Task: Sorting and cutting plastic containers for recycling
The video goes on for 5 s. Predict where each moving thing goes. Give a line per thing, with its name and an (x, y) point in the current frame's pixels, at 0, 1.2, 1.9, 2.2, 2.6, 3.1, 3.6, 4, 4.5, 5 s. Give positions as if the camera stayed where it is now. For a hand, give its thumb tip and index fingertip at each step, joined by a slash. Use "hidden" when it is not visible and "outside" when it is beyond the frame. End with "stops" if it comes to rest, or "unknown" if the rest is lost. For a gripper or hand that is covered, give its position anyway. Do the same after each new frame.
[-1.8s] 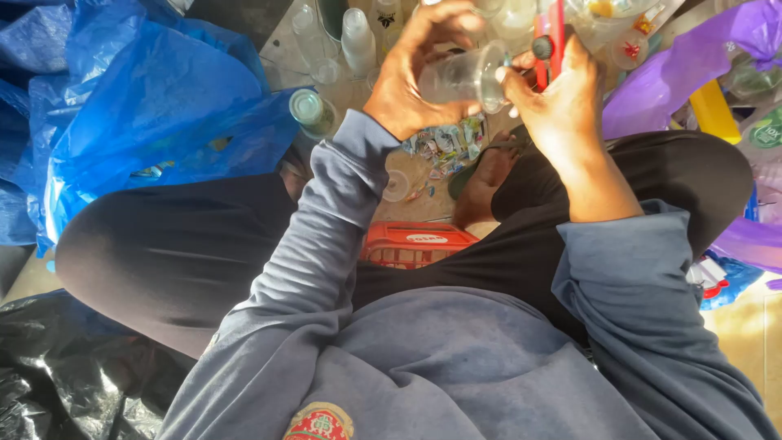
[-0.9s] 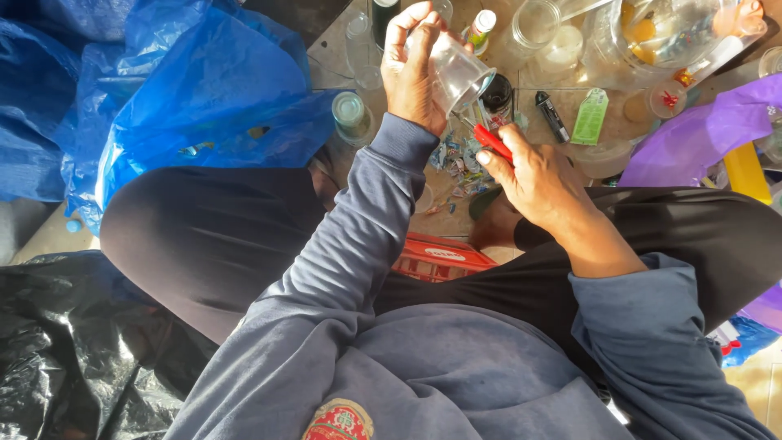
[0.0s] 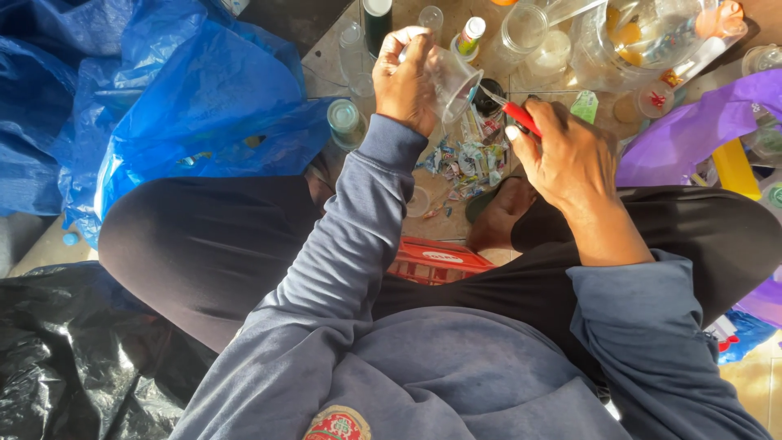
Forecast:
red utility knife: (518, 115) (530, 113) (530, 117) (528, 122) (519, 125) (523, 121) (521, 117) (515, 136) (530, 131) (562, 107)
clear plastic cup: (451, 83) (462, 94) (467, 97) (468, 96) (469, 92) (470, 92) (479, 86) (474, 97) (471, 97) (494, 104)
left hand: (424, 39)/(420, 35) (434, 41)/(441, 33) (451, 46)/(464, 49) (446, 45)/(453, 42) (441, 39)/(453, 33) (444, 42)/(453, 40) (450, 35)/(451, 54) (459, 35)/(470, 50) (456, 42)/(468, 50) (459, 52)/(481, 58)
right hand: (520, 128)/(531, 108) (535, 128)/(541, 100) (537, 124)/(548, 116) (532, 136)/(538, 110) (530, 128)/(538, 119) (530, 119)/(543, 109) (530, 124)/(541, 105) (525, 139)/(529, 120) (536, 132)/(543, 113) (522, 118)/(539, 113)

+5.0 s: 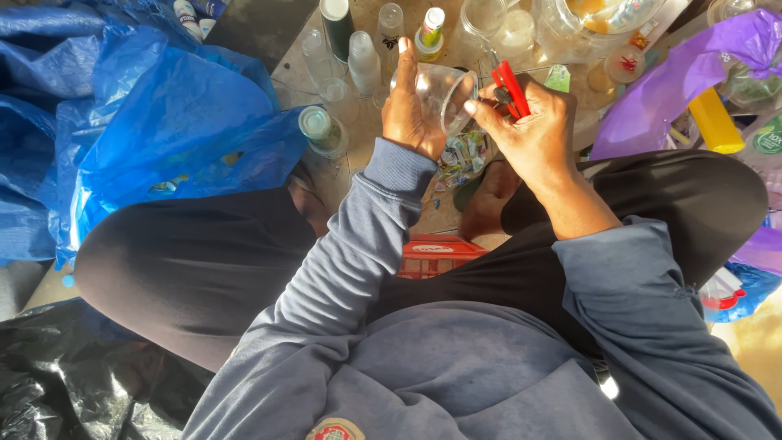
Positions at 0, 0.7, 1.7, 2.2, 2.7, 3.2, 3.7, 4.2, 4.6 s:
red utility knife: (510, 89) (500, 97) (518, 92) (519, 84) (512, 90) (499, 103) (523, 87) (491, 129) (500, 125)
clear plastic cup: (445, 95) (451, 106) (457, 99) (465, 95) (463, 100) (457, 112) (445, 102) (436, 106) (438, 109)
left hand: (400, 48)/(427, 50) (426, 55)/(426, 80) (422, 54)/(432, 70) (484, 106)/(452, 42) (477, 92)/(461, 65) (463, 138)/(463, 99) (454, 120)/(448, 82) (440, 130)/(447, 94) (438, 142)/(450, 103)
right hand: (472, 106)/(488, 98) (486, 114)/(492, 115) (485, 108)/(489, 105) (485, 113)/(491, 106) (482, 119)/(489, 108) (493, 123)/(505, 128) (505, 109)/(518, 95) (495, 140)/(504, 132) (511, 138)/(518, 131)

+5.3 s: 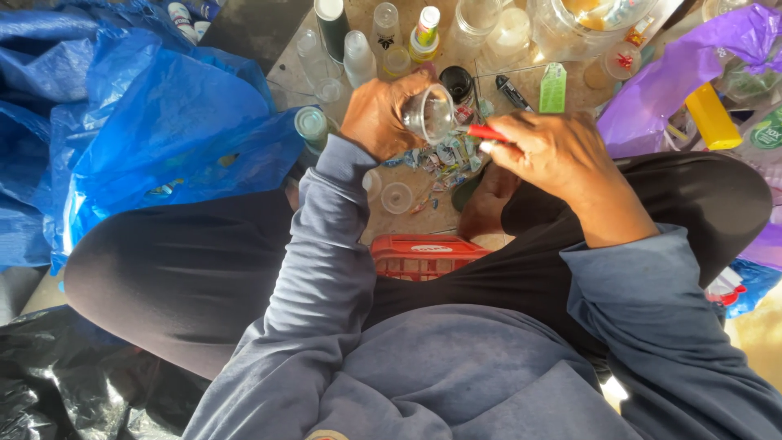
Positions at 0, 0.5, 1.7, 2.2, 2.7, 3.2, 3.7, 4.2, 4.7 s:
left hand: (432, 134)/(436, 103) (423, 146)/(443, 112) (430, 136)/(447, 96) (430, 136)/(446, 95) (433, 119)/(438, 81) (432, 136)/(437, 94) (428, 137)/(439, 99) (427, 138)/(438, 102) (426, 142)/(439, 109)
right hand: (494, 144)/(493, 125) (495, 140)/(497, 121) (491, 148)/(469, 119) (495, 149)/(473, 122) (487, 152)/(468, 123) (492, 151)/(467, 125) (494, 144)/(473, 124) (492, 143)/(472, 121) (492, 131)/(480, 110)

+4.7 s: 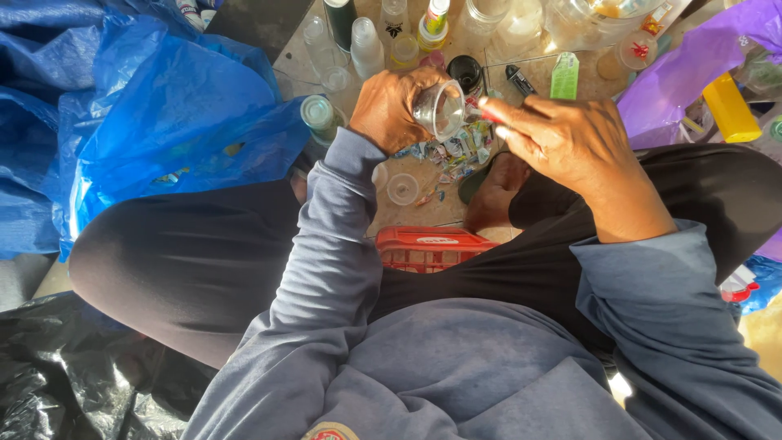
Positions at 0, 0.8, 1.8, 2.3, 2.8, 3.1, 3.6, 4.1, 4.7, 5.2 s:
red utility knife: (490, 115) (484, 118) (509, 91) (581, 71) (571, 64) (551, 81) (553, 80) (553, 73) (620, 51) (565, 56)
clear plastic cup: (439, 109) (435, 108) (458, 116) (502, 88) (479, 98) (495, 106) (501, 109) (494, 104) (532, 81) (498, 98)
left hand: (435, 131)/(449, 97) (428, 126)/(445, 90) (461, 132)/(458, 89) (485, 145)/(456, 16) (509, 119)/(471, 83) (508, 119)/(481, 86) (493, 144)/(493, 94) (490, 135)/(492, 83) (489, 133)/(497, 118) (477, 114)/(477, 84)
right hand: (504, 121)/(492, 99) (500, 131)/(485, 103) (482, 121)/(490, 100) (534, 80)/(557, 69) (525, 90)/(537, 57) (489, 126)/(515, 72) (505, 102)/(535, 60) (517, 100)/(527, 74) (581, 60)/(581, 32) (526, 86)/(530, 60)

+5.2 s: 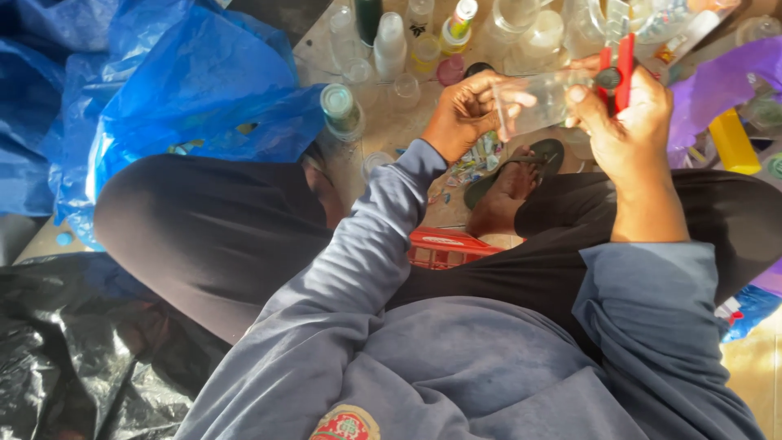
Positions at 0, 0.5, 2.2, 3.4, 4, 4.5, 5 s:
red utility knife: (616, 70) (562, 90) (667, 89) (630, 77) (612, 89) (639, 69) (587, 77)
clear plastic cup: (540, 103) (517, 97) (453, 75) (571, 91) (562, 97) (565, 86) (529, 117)
small clear plastic cup: (412, 186) (412, 186) (412, 186) (504, 93) (448, 127) hidden hidden
left hand: (515, 116)/(521, 86) (513, 123)/(509, 66) (456, 127)/(466, 79) (508, 116)/(515, 79) (439, 151)/(455, 110) (424, 187)/(439, 152) (531, 69)/(557, 94)
right hand: (571, 95)/(579, 69) (523, 120)/(554, 62) (615, 69)/(642, 117) (578, 95)/(604, 73) (573, 117)/(595, 77) (591, 86)/(610, 72) (559, 105)/(583, 75)

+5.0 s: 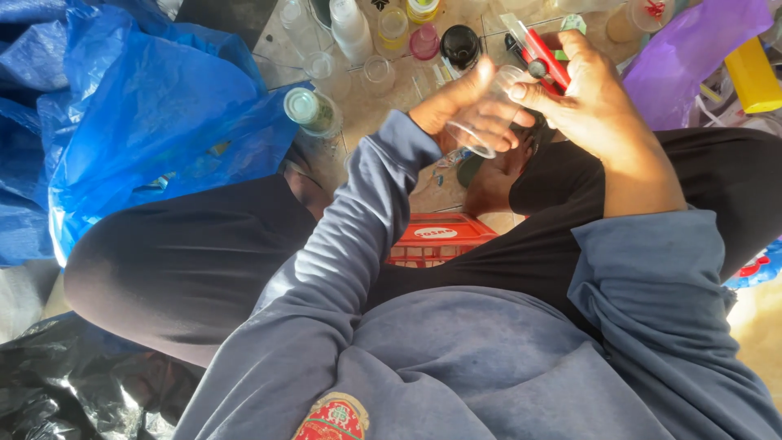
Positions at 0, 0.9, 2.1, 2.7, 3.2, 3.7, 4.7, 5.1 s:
red utility knife: (540, 59) (443, 121) (450, 116) (453, 107) (449, 112) (450, 113) (534, 81) (505, 95)
clear plastic cup: (491, 110) (405, 64) (407, 59) (403, 59) (399, 66) (400, 68) (475, 92) (445, 61)
left hand: (479, 64)/(518, 77) (381, 35)/(364, 13) (371, 20)/(351, 4) (371, 14)/outside (362, 19)/(355, 2) (356, 27)/(357, 15) (477, 101)/(485, 56) (453, 58)/(454, 23)
right hand: (517, 93)/(536, 57) (447, 142)/(445, 146) (449, 142)/(453, 127) (452, 134)/(460, 120) (449, 132)/(462, 118) (455, 133)/(463, 116) (502, 91)/(550, 42) (510, 115)/(513, 99)

